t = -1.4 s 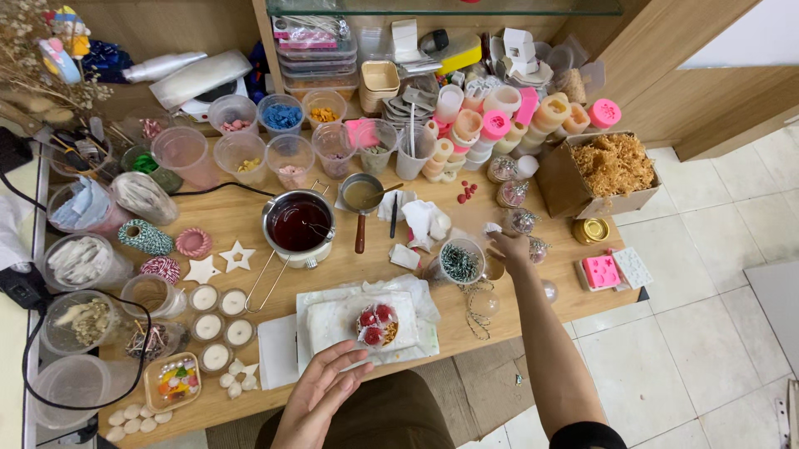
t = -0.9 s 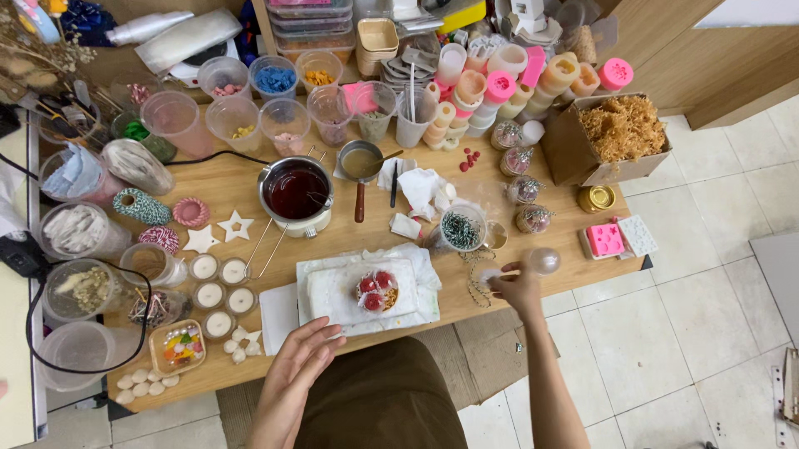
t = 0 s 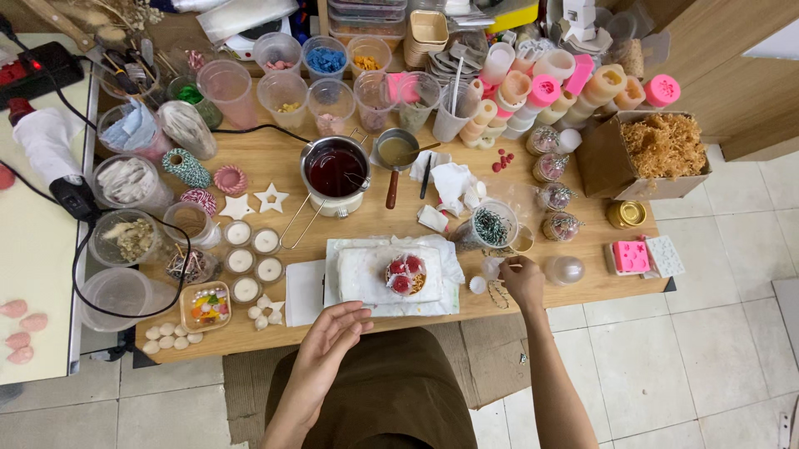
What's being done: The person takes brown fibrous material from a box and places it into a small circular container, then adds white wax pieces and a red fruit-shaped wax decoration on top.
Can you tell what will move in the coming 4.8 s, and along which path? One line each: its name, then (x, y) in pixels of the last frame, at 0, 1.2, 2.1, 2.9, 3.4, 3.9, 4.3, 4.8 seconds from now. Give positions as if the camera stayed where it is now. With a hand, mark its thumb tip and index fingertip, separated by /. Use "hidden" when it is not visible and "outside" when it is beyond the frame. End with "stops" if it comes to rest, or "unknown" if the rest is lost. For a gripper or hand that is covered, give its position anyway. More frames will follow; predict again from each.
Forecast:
small white paper liner: (494, 266) (266, 353) outside outside (60, 250) (256, 177) (371, 220) (449, 362)
red wax berry: hidden outside outside outside (20, 242) (252, 171) (367, 216) (449, 361)
left hand: (355, 324)/(361, 307) (249, 357)/(275, 324) outside outside (30, 267)/(57, 235) (254, 194)/(265, 175) (356, 226)/(374, 212) (434, 355)/(448, 346)
right hand: (503, 263)/(505, 263) (274, 348)/(286, 336) outside outside (59, 229)/(48, 217) (264, 170)/(252, 155) (374, 247)/(349, 175) (442, 373)/(435, 341)

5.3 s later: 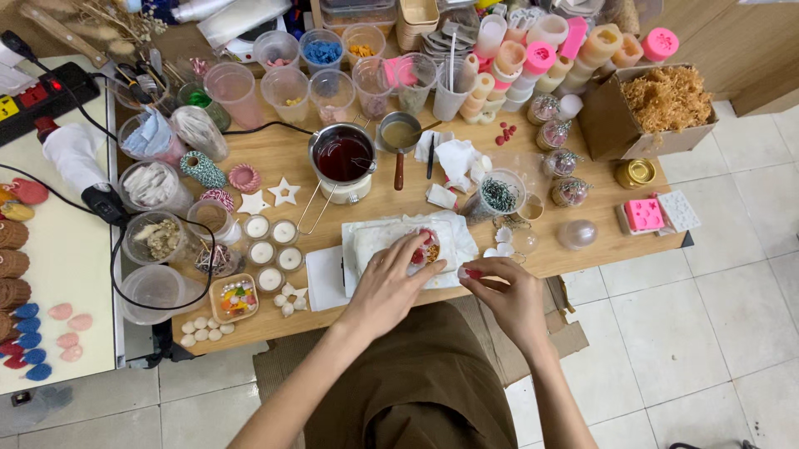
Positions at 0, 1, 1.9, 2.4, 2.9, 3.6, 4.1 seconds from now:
red wax berry: (472, 273) (445, 254) (433, 246) (432, 245) (432, 241) hidden hidden
left hand: (417, 284)/(442, 260) (407, 260)/(425, 249) (425, 265)/(426, 245) (428, 255)/(421, 232) (420, 265)/(414, 236) (451, 238)/(445, 209) (439, 234)/(435, 216)
right hand: (466, 279)/(467, 266) (447, 261)/(441, 246) (439, 253)/(434, 237) (438, 254)/(433, 237) (434, 251)/(432, 228) (465, 238)/(467, 222) (457, 238)/(460, 223)

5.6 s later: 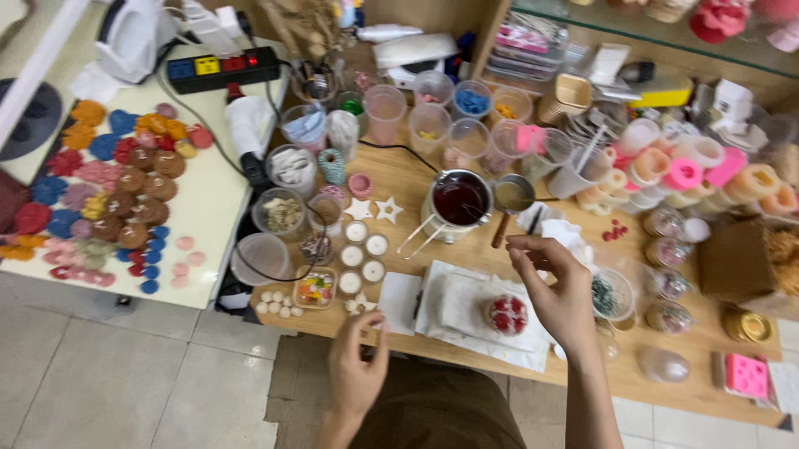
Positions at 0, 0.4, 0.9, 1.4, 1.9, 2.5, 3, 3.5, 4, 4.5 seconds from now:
round brown kraft label: hidden hidden hidden hidden hidden (359, 191) (520, 319) (498, 313) (493, 311) (538, 311)
left hand: (385, 327)/(379, 313) (401, 371)/(406, 363) (373, 359)/(381, 349) (443, 352)/(437, 345) (446, 356)/(438, 349) (451, 350)/(447, 338) (491, 329)/(494, 300) (488, 327)/(494, 307) (495, 331)/(491, 300) (499, 329)/(493, 297)
right hand: (518, 256)/(514, 244) (343, 217)/(342, 209) (337, 210)/(336, 209) (338, 207)/(336, 199) (346, 207)/(343, 200) (358, 186)/(362, 178) (513, 337)/(524, 315) (504, 322)/(508, 310) (499, 320)/(504, 310) (547, 316)/(551, 303)

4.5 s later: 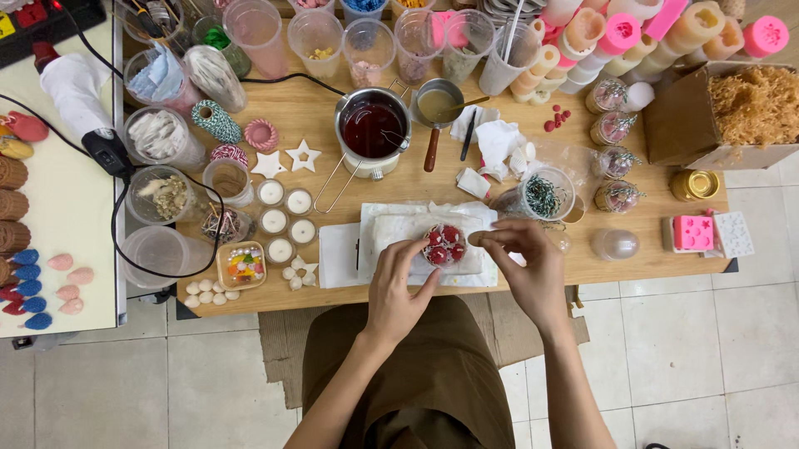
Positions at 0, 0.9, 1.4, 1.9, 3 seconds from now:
round brown kraft label: (477, 238) (447, 243) stops
left hand: (438, 270)/(423, 238) (438, 275)/(424, 241) (443, 280)/(432, 242) (431, 284)/(415, 247) (412, 299)/(397, 264)
right hand: (486, 243)/(488, 226) (455, 238)/(445, 227) (455, 241)/(438, 233) (550, 242)/(540, 220) (634, 262)/(622, 243)

